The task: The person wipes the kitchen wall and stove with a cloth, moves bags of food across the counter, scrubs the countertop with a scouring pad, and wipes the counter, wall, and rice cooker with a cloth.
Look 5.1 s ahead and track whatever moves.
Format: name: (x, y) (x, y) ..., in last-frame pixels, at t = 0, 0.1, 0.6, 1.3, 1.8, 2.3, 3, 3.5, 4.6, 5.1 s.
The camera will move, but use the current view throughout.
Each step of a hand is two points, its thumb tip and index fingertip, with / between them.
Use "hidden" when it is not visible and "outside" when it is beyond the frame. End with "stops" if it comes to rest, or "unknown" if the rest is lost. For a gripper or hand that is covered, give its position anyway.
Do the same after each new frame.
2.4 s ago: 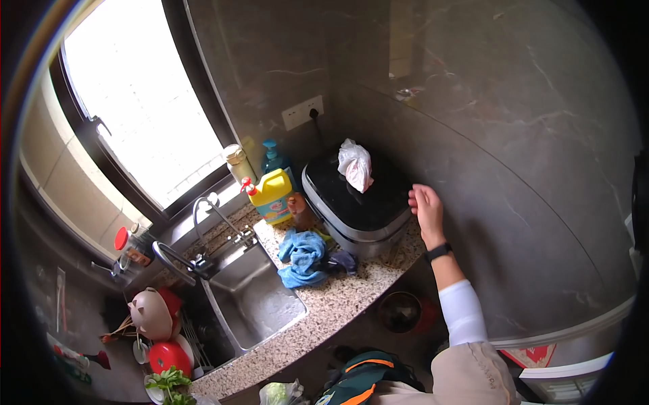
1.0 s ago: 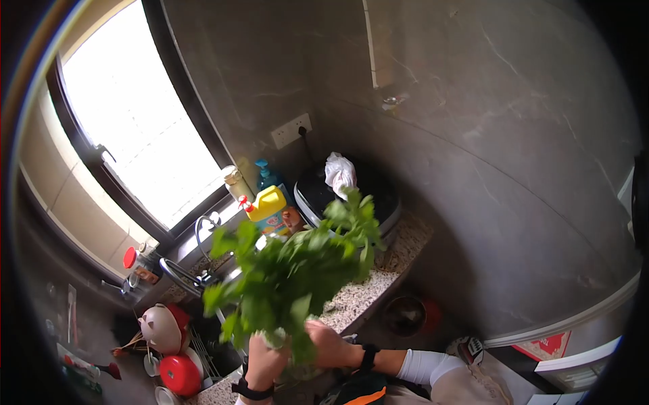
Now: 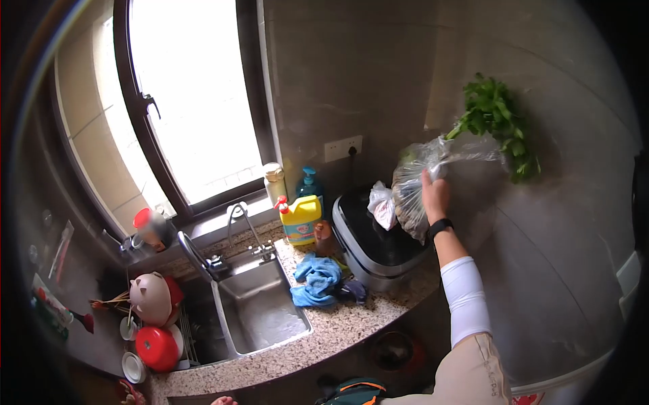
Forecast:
plastic bags of leafy vegetables: (431, 170) (422, 170) (398, 188) (397, 190) (389, 179) stops
left hand: (220, 404)/(222, 397) outside/(226, 403) (231, 404)/(235, 398) (238, 399)/(243, 395) (235, 404)/(241, 400) outside unknown
right hand: (424, 166)/(430, 182) (415, 166)/(423, 182) (400, 189)/(410, 193) (415, 185)/(423, 180) (382, 213)/(371, 202) (224, 372)/(223, 371) unknown

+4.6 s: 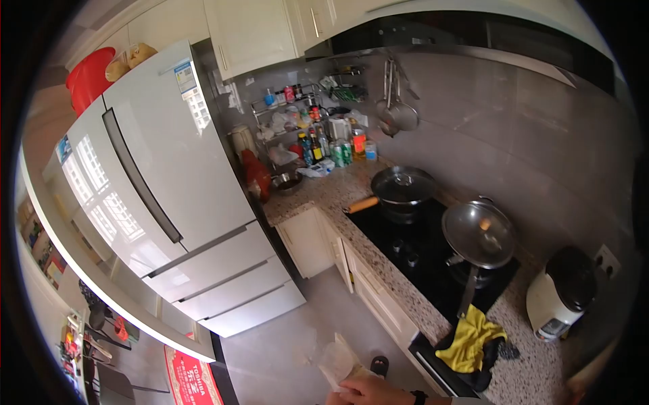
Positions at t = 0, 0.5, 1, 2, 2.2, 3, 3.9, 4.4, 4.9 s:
clear bag of pale yellow food: (342, 364) (327, 320) (304, 199) (329, 185) (329, 185) (329, 185) hidden hidden hidden
steel wool scouring pad: (509, 351) (509, 351) (509, 351) (509, 351) (509, 351) (509, 351) (520, 365) (540, 400) outside
yellow and dark grey cloth: (474, 344) (474, 344) (474, 344) (474, 344) (474, 344) (483, 342) (486, 342) (487, 346) (490, 347)
left hand: (369, 397)/(361, 381) (326, 322)/(327, 318) (295, 201)/(297, 194) (338, 287)/(341, 291) (365, 321)/(367, 321) (472, 367)/(485, 347) (473, 364)/(481, 348) stops
right hand: (345, 392)/(344, 386) (361, 310)/(358, 297) (380, 277)/(386, 278) (370, 367)/(379, 369) (378, 401)/(386, 404) outside (520, 371)/(519, 370) (538, 403)/(545, 400) outside

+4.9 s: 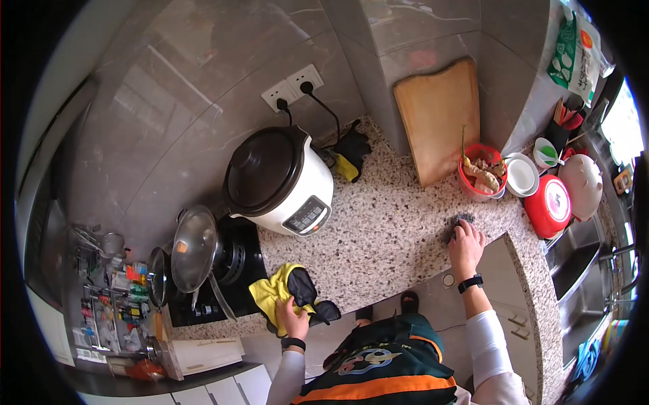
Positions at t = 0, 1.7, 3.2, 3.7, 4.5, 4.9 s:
left hand: (303, 309)/(292, 296) (306, 308)/(291, 295) (300, 289)/(296, 286) (307, 224)/(314, 221) (308, 224)/(310, 232) (290, 211)/(302, 223)

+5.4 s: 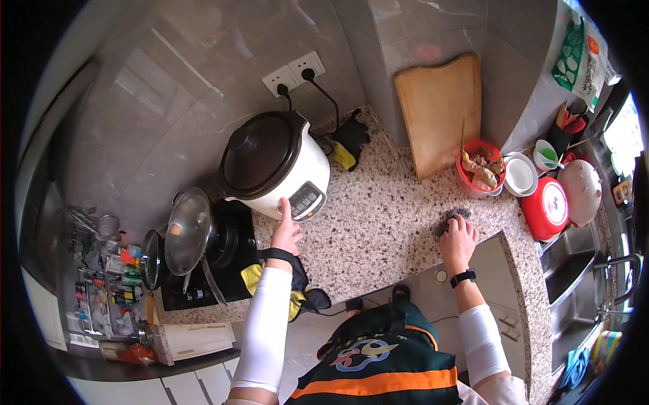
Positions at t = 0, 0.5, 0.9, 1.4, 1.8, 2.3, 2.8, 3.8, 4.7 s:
steel wool scouring pad: (453, 220) (465, 230) (507, 262) (555, 304) hidden hidden hidden hidden hidden
yellow and dark grey cloth: (292, 287) (292, 287) (292, 287) (292, 287) (292, 287) (292, 287) (270, 281) (485, 240) (276, 275)
left hand: (281, 195)/(288, 210) (320, 248)/(327, 251) (304, 273)/(306, 269) (343, 268)/(344, 262) (322, 281)/(321, 278) (295, 322)/(293, 320) (274, 358)/(276, 355) (285, 331)/(289, 328) (279, 350)/(284, 347)
right hand: (448, 232)/(452, 219) (466, 235)/(465, 227) (507, 267)/(514, 258) (551, 307)/(559, 302) (586, 303)/(592, 301) (417, 257)/(411, 245) (268, 315)/(253, 297) (496, 242)/(501, 230) (300, 287)/(288, 271)

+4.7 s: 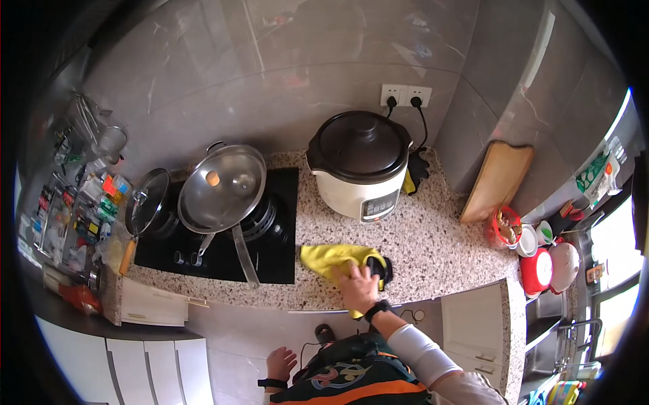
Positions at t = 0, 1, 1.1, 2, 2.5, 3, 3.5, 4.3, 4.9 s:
yellow and dark grey cloth: (347, 265) (468, 246) (469, 248) (474, 241) (469, 227) stops
white rice cooker with dark brown lid: (360, 165) (360, 165) (360, 165) (360, 165) (361, 164) (359, 168) (358, 199) (351, 236) (352, 235)
left hand: (283, 348)/(286, 345) (317, 276)/(320, 274) (340, 246)/(342, 243) (383, 125)/(370, 109) (313, 149)/(307, 175) (311, 157)/(316, 181) (298, 199)/(308, 217) (294, 232)/(291, 234) (296, 232)/(304, 232)
right hand: (347, 285)/(338, 266) (450, 251)/(458, 234) (450, 251)/(458, 234) (449, 252)/(458, 234) (426, 149)/(418, 155) (402, 127)/(396, 141) (410, 161)/(406, 173) (431, 195)/(428, 194) (408, 192)/(402, 183)

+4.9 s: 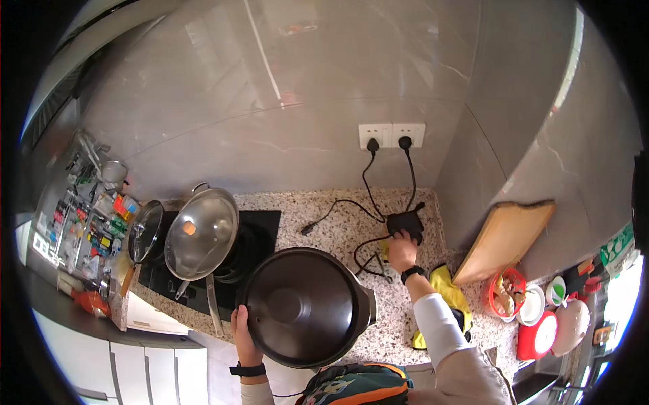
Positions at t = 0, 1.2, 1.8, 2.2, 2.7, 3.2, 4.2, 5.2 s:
yellow and dark grey cloth: (403, 229) (383, 302) (334, 332) (282, 276) (246, 310) (305, 351) (299, 309) (329, 299)
right hand: (394, 246)/(389, 235) (388, 289)/(384, 269) (351, 353)/(334, 339) (301, 266)/(276, 259) (264, 343)/(264, 337) (347, 376)/(327, 370) (327, 326)/(299, 319) (347, 294)/(336, 273)

